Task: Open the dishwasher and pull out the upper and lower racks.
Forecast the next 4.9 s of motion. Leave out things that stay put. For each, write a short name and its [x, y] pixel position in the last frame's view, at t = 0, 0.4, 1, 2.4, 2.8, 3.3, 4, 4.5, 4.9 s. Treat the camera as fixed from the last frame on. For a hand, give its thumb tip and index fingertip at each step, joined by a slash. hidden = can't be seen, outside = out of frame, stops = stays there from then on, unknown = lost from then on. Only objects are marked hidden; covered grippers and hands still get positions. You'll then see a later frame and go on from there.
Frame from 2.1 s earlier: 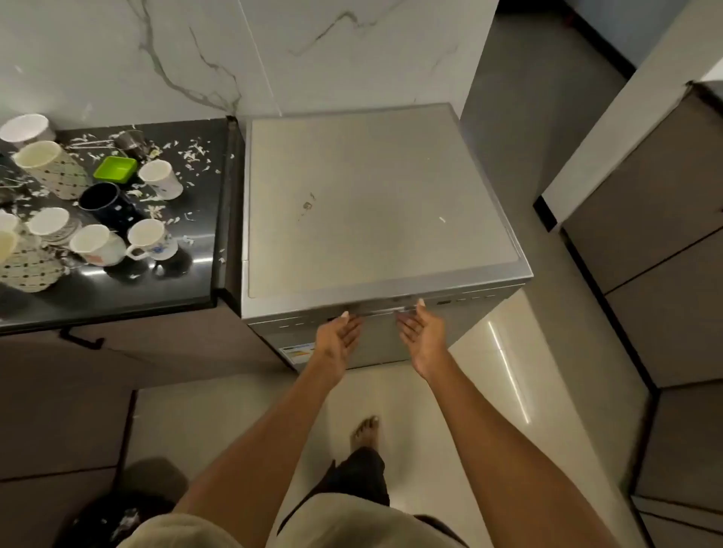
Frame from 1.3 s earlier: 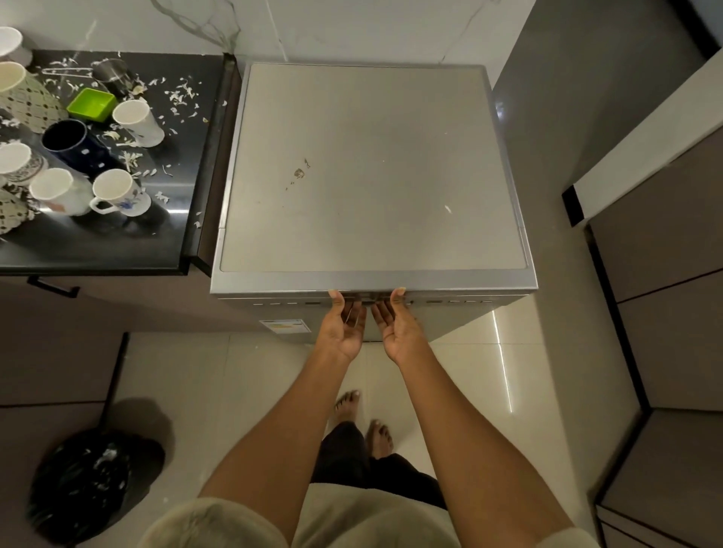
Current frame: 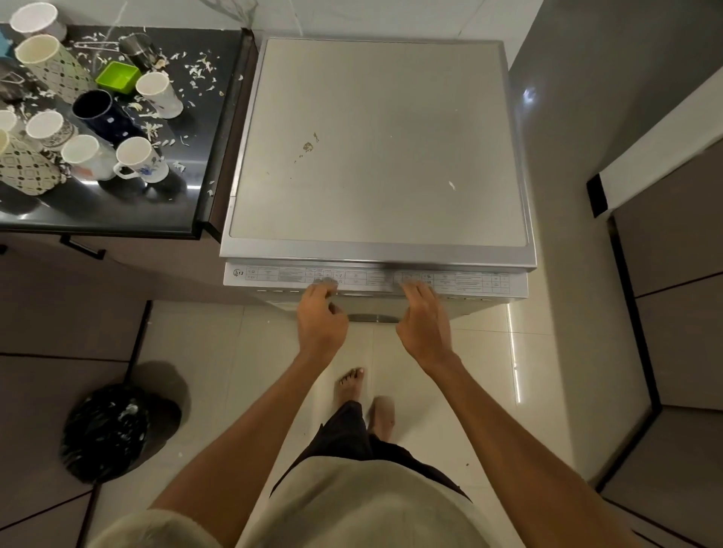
silver dishwasher door: [374, 294] [373, 299] [373, 352] [368, 398] [367, 387] [367, 382] [367, 390] stops
left hand: [331, 314]/[336, 287] [331, 347]/[338, 297] [328, 431]/[337, 384] [328, 536]/[333, 492] [328, 525]/[335, 487] [330, 519]/[336, 484] [340, 493]/[343, 458] [348, 422]/[349, 389] [342, 365]/[345, 334]
right hand: [413, 318]/[405, 283] [400, 348]/[402, 297] [401, 396]/[397, 351] [386, 521]/[381, 490] [381, 517]/[378, 486] [378, 512]/[379, 483] [371, 490]/[377, 458] [372, 421]/[378, 389] [367, 367]/[376, 336]

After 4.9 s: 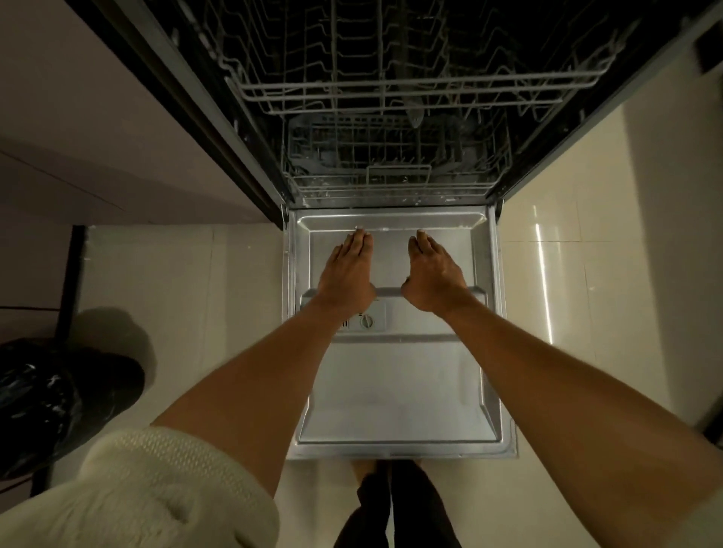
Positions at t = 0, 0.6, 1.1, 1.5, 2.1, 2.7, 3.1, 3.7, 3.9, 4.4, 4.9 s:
lower wire dishwasher rack: [395, 153] [396, 158] [394, 162] [393, 175] [396, 222] [397, 275] [397, 296] [401, 307] stops
upper wire dishwasher rack: [407, 51] [407, 51] [407, 51] [407, 51] [407, 51] [407, 51] [407, 51] [407, 51] [407, 51] [407, 51] [406, 70]
left hand: [362, 282]/[363, 229] [382, 198]/[388, 152] [380, 233]/[388, 188] [381, 272]/[389, 226] [383, 371]/[393, 321] [388, 446]/[396, 393] [400, 472]/[397, 416] [383, 452]/[388, 393] [375, 398]/[382, 340] [383, 185]/[384, 102] [378, 162]/[374, 74]
right hand: [405, 282]/[418, 232] [409, 204]/[419, 156] [409, 226]/[417, 181] [408, 269]/[418, 225] [416, 375]/[423, 322] [416, 449]/[424, 390] [414, 473]/[424, 411] [418, 446]/[425, 382] [419, 395]/[429, 330] [437, 193]/[454, 103] [443, 162]/[470, 65]

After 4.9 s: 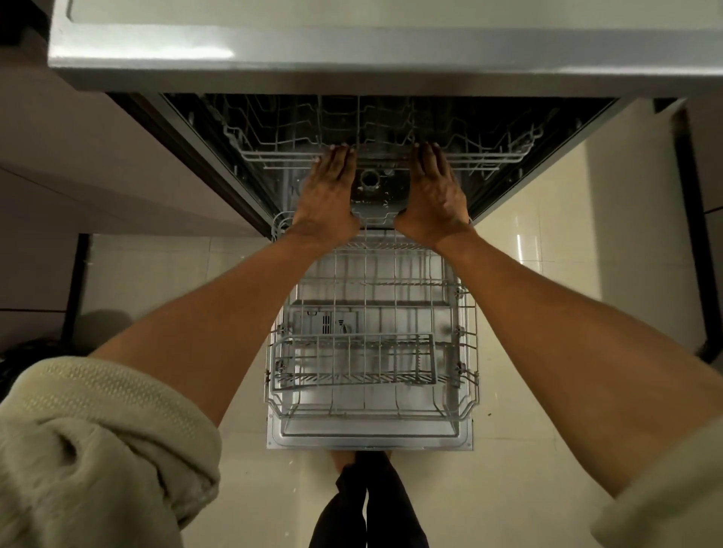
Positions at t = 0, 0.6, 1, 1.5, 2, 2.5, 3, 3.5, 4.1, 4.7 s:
upper wire dishwasher rack: [378, 130] [375, 161] [381, 186] [380, 181] [382, 205] [380, 244] [382, 272] [382, 290] stops
left hand: [349, 215]/[346, 150] [335, 304]/[345, 242] [347, 358]/[350, 290] [344, 351]/[345, 284] [340, 385]/[349, 316] [330, 450]/[339, 384] [330, 498]/[344, 431] [334, 517]/[341, 443] [332, 534]/[338, 454] [264, 536]/[252, 437]
right hand: [399, 217]/[421, 145] [400, 309]/[421, 240] [406, 354]/[427, 289] [434, 343]/[454, 283] [437, 377]/[459, 316] [424, 454]/[445, 397] [438, 505]/[452, 439] [429, 536]/[453, 458] [428, 543]/[457, 451] [330, 500]/[344, 403]

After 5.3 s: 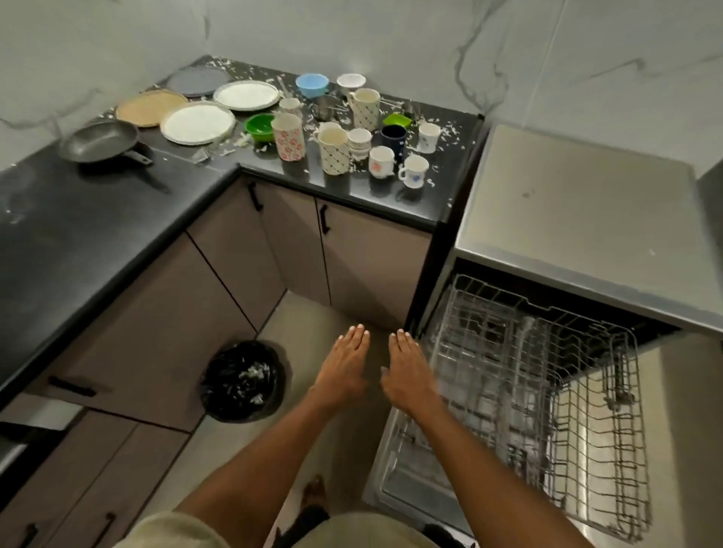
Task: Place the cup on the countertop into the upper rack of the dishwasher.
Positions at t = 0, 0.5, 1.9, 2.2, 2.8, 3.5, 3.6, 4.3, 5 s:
cream lattice-patterned mug: [333, 150] [333, 150] [334, 149] [334, 147] [336, 152] [362, 179] [370, 189] [438, 287] [472, 407]
left hand: [365, 375]/[365, 326] [322, 298]/[319, 257] [309, 158]/[318, 135] [311, 153]/[326, 131] [316, 148]/[330, 146] [343, 162]/[345, 155] [348, 169]/[351, 163] [422, 265]/[423, 262] [436, 377]/[466, 389]
right hand: [380, 363]/[395, 328] [325, 291]/[342, 258] [326, 149]/[345, 129] [319, 147]/[341, 130] [320, 144]/[342, 129] [347, 180]/[375, 167] [352, 190]/[382, 178] [416, 292]/[460, 287] [464, 385]/[494, 422]

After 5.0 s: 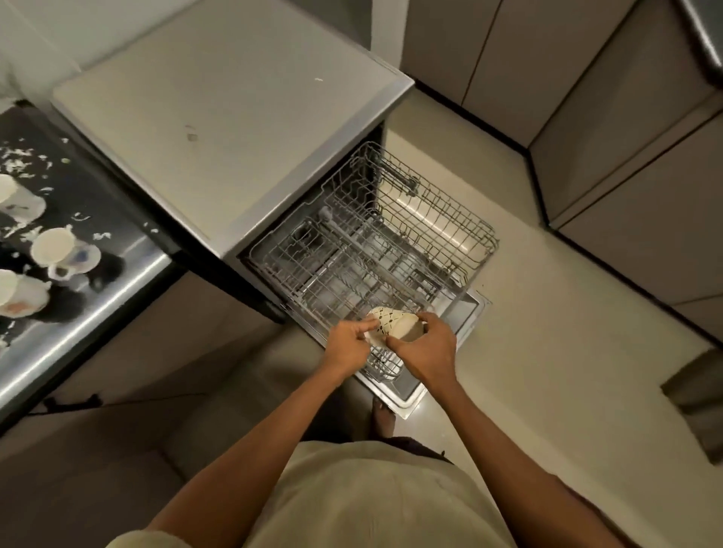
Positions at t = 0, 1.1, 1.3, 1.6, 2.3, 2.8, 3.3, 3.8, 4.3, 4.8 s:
cream lattice-patterned mug: [392, 325] [392, 330] [393, 331] [393, 332] [393, 332] [387, 329] [377, 332] [377, 336] [379, 336] [381, 331]
left hand: [356, 349]/[376, 324] [361, 337]/[382, 326] [366, 339]/[381, 328] [370, 341]/[383, 327] [370, 341]/[385, 325] [363, 339]/[379, 327] stops
right hand: [380, 335]/[413, 317] [377, 325]/[405, 339] [378, 326]/[406, 340] [380, 327]/[406, 341] [379, 329]/[407, 336] [372, 330]/[403, 327] [360, 342]/[390, 327] [363, 350]/[387, 328] [375, 350]/[391, 339] [383, 343]/[395, 335]

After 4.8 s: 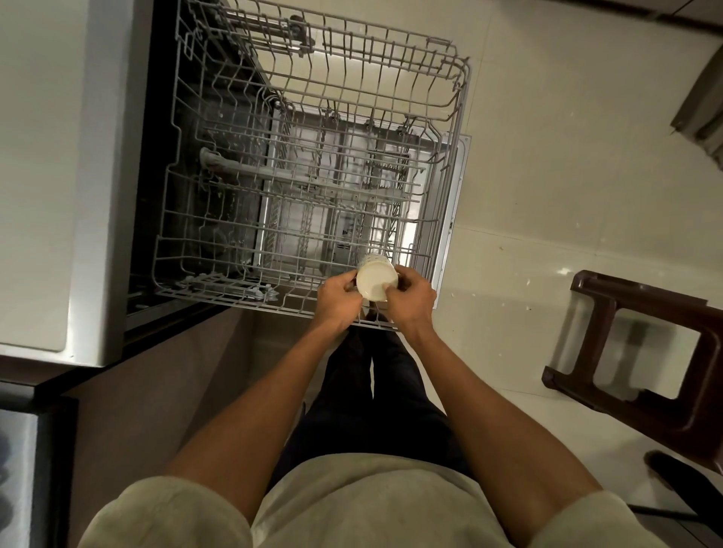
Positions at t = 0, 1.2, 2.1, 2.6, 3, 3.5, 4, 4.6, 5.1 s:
left hand: [360, 300]/[364, 273] [354, 298]/[360, 272] [349, 294]/[357, 278] [351, 294]/[360, 276] [358, 300]/[360, 271] [354, 310]/[357, 273] [352, 312]/[357, 275] [353, 317]/[354, 281] [276, 323]/[254, 270]
right hand: [387, 291]/[394, 271] [391, 297]/[398, 280] [382, 302]/[387, 277] [380, 306]/[384, 282] [377, 303]/[390, 276] [382, 295]/[388, 285] [385, 299]/[385, 282] [380, 307]/[383, 281] [295, 302]/[280, 251]

